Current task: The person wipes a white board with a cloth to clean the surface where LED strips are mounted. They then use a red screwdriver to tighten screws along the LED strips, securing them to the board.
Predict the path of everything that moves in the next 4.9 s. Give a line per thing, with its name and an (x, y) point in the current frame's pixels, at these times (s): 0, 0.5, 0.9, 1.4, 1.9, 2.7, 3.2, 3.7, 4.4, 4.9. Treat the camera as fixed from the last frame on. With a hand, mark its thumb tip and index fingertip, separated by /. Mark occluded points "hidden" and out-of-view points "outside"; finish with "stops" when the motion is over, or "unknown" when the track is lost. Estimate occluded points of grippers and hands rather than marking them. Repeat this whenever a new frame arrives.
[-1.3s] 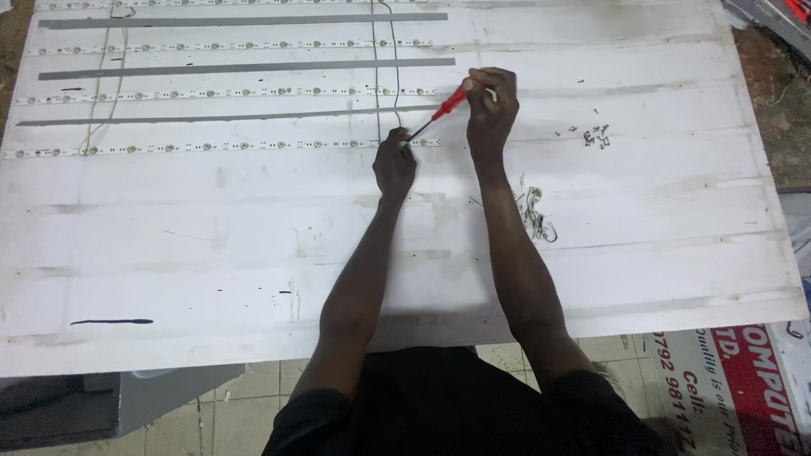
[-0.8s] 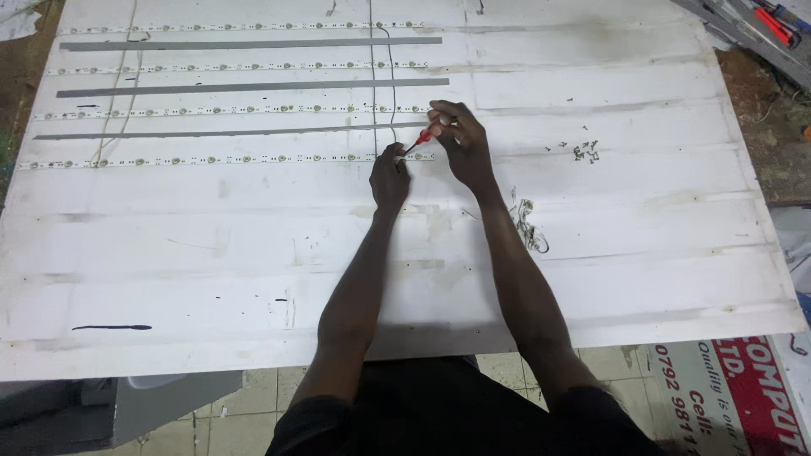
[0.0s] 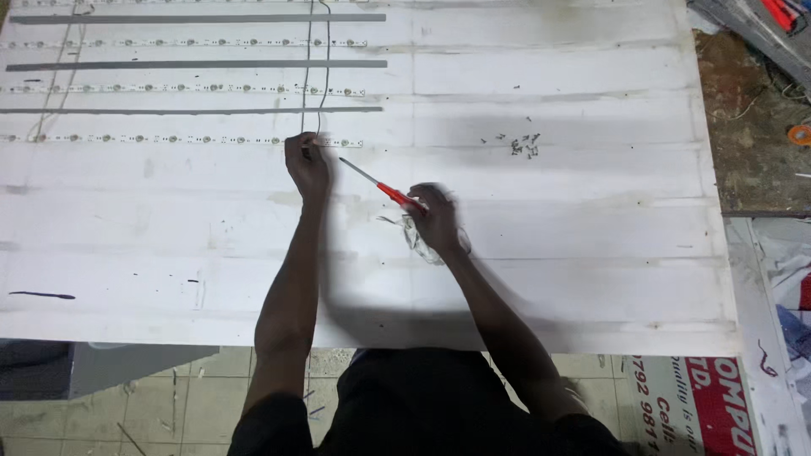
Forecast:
red-handled screwdriver: (384, 189) (383, 192) (385, 192) (364, 181) (277, 223) (227, 218) (241, 203) (69, 156) outside outside
left hand: (316, 135)/(320, 129) (420, 132)/(417, 111) (302, 221)/(298, 214) (236, 196)/(224, 184) (175, 189)/(171, 182) (165, 206)/(161, 195) (7, 158)/outside outside outside outside
right hand: (400, 207)/(405, 197) (403, 210)/(400, 196) (411, 208)/(406, 199) (388, 184)/(403, 171) (309, 209)/(316, 209) (255, 210)/(267, 202) (262, 203)/(264, 209) (92, 150)/(103, 147) outside outside

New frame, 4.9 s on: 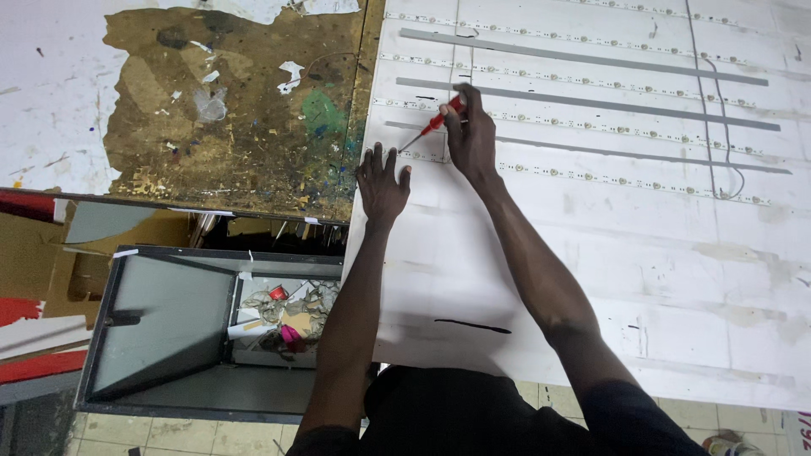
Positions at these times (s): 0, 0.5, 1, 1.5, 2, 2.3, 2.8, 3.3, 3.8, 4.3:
red-handled screwdriver: (432, 124) (421, 106) (422, 109) (425, 97) (417, 98) (428, 102) (425, 94) (421, 105) stops
right hand: (442, 104)/(454, 90) (418, 80)/(428, 46) (420, 71)/(425, 56) (404, 57)/(407, 47) (399, 52)/(399, 32) (437, 49)/(436, 32) (414, 39)/(416, 28) (408, 59)/(408, 41) (397, 67)/(405, 47) (421, 79)/(421, 80)

